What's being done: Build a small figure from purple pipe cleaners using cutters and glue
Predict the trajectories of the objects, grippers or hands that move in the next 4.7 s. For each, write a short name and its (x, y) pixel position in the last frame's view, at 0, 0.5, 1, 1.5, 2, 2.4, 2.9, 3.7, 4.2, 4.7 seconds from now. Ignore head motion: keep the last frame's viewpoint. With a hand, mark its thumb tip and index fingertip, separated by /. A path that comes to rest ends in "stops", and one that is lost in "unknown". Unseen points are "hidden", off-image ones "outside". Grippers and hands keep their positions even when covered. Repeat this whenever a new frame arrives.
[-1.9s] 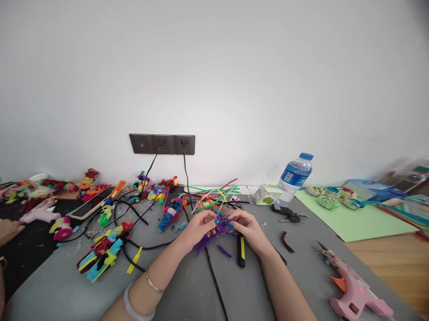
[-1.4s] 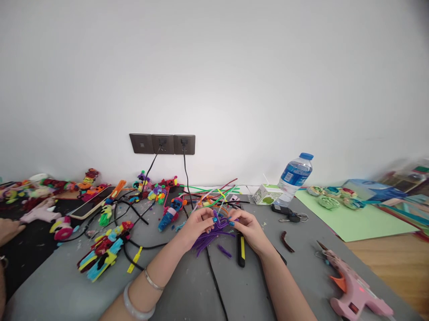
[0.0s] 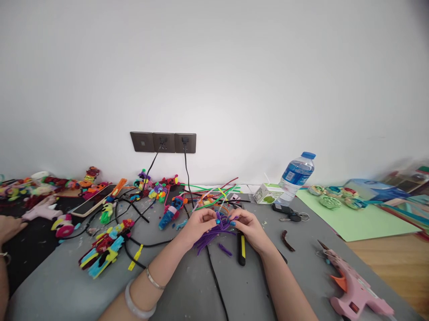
left hand: (224, 220)/(217, 220) (224, 222)/(218, 222) (223, 221)/(217, 219) (227, 225)/(220, 225) (230, 228)/(224, 228) (226, 225)/(221, 225) (223, 226)/(221, 219) (222, 222)/(220, 220) (223, 222)/(220, 220) (218, 219)/(216, 217)

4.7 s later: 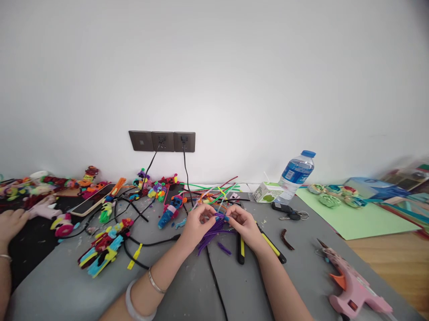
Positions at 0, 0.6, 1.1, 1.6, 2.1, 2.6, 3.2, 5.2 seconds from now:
pink hot glue gun with orange trigger: (353, 284) (353, 284) (353, 284) (353, 284) (353, 284) (353, 284) (353, 284) (370, 264)
right hand: (225, 216)/(226, 218) (225, 217)/(226, 219) (226, 217)/(226, 219) (228, 213)/(228, 214) (225, 217)/(226, 218) (225, 216)/(226, 218) (227, 213)/(227, 217) (348, 281)/(376, 283)

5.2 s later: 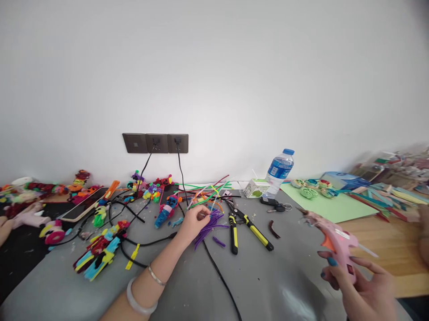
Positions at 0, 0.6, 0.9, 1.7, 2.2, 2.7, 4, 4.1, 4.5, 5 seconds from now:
pink hot glue gun with orange trigger: (337, 241) (265, 223) (249, 237) (230, 231) (256, 221) (252, 225) (248, 226) (248, 226) (245, 228) (312, 233)
right hand: (323, 258)/(345, 259) (260, 240)/(262, 229) (252, 247)/(248, 234) (247, 230)/(236, 220) (248, 231)/(245, 230) (246, 238)/(242, 240) (244, 239)/(246, 250) (244, 239)/(246, 250) (241, 240)/(238, 234) (302, 240)/(289, 241)

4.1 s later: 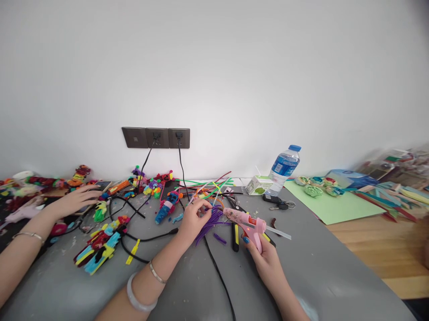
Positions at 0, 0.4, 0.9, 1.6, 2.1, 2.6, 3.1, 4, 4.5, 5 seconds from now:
small bent purple pipe cleaner piece: (217, 208) (216, 209) (215, 207) (216, 207) (214, 207) (209, 198) (205, 195) stops
pink hot glue gun with orange trigger: (249, 223) (247, 225) (316, 232) (319, 251) (318, 245) stops
left hand: (208, 210)/(211, 211) (207, 210)/(211, 210) (209, 209)/(210, 209) (210, 210)/(211, 209) (210, 209)/(210, 208) (203, 200)/(202, 201) (199, 198)/(199, 198) stops
right hand: (245, 236)/(247, 247) (242, 237)/(238, 231) (306, 239)/(292, 239) (326, 269)/(321, 266) (278, 218)/(276, 227) (219, 186)/(215, 185) (211, 193)/(210, 194) (210, 195)/(210, 198) stops

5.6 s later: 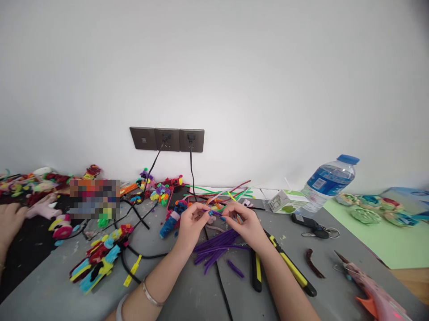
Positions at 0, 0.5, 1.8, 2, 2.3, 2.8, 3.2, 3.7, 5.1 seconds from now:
right hand: (223, 214)/(224, 217) (222, 215)/(224, 218) (220, 218)/(231, 228) (219, 219)/(233, 231) (219, 219)/(233, 231) (219, 219)/(231, 229) (221, 216)/(226, 226) (225, 210)/(224, 215) (226, 210)/(225, 213)

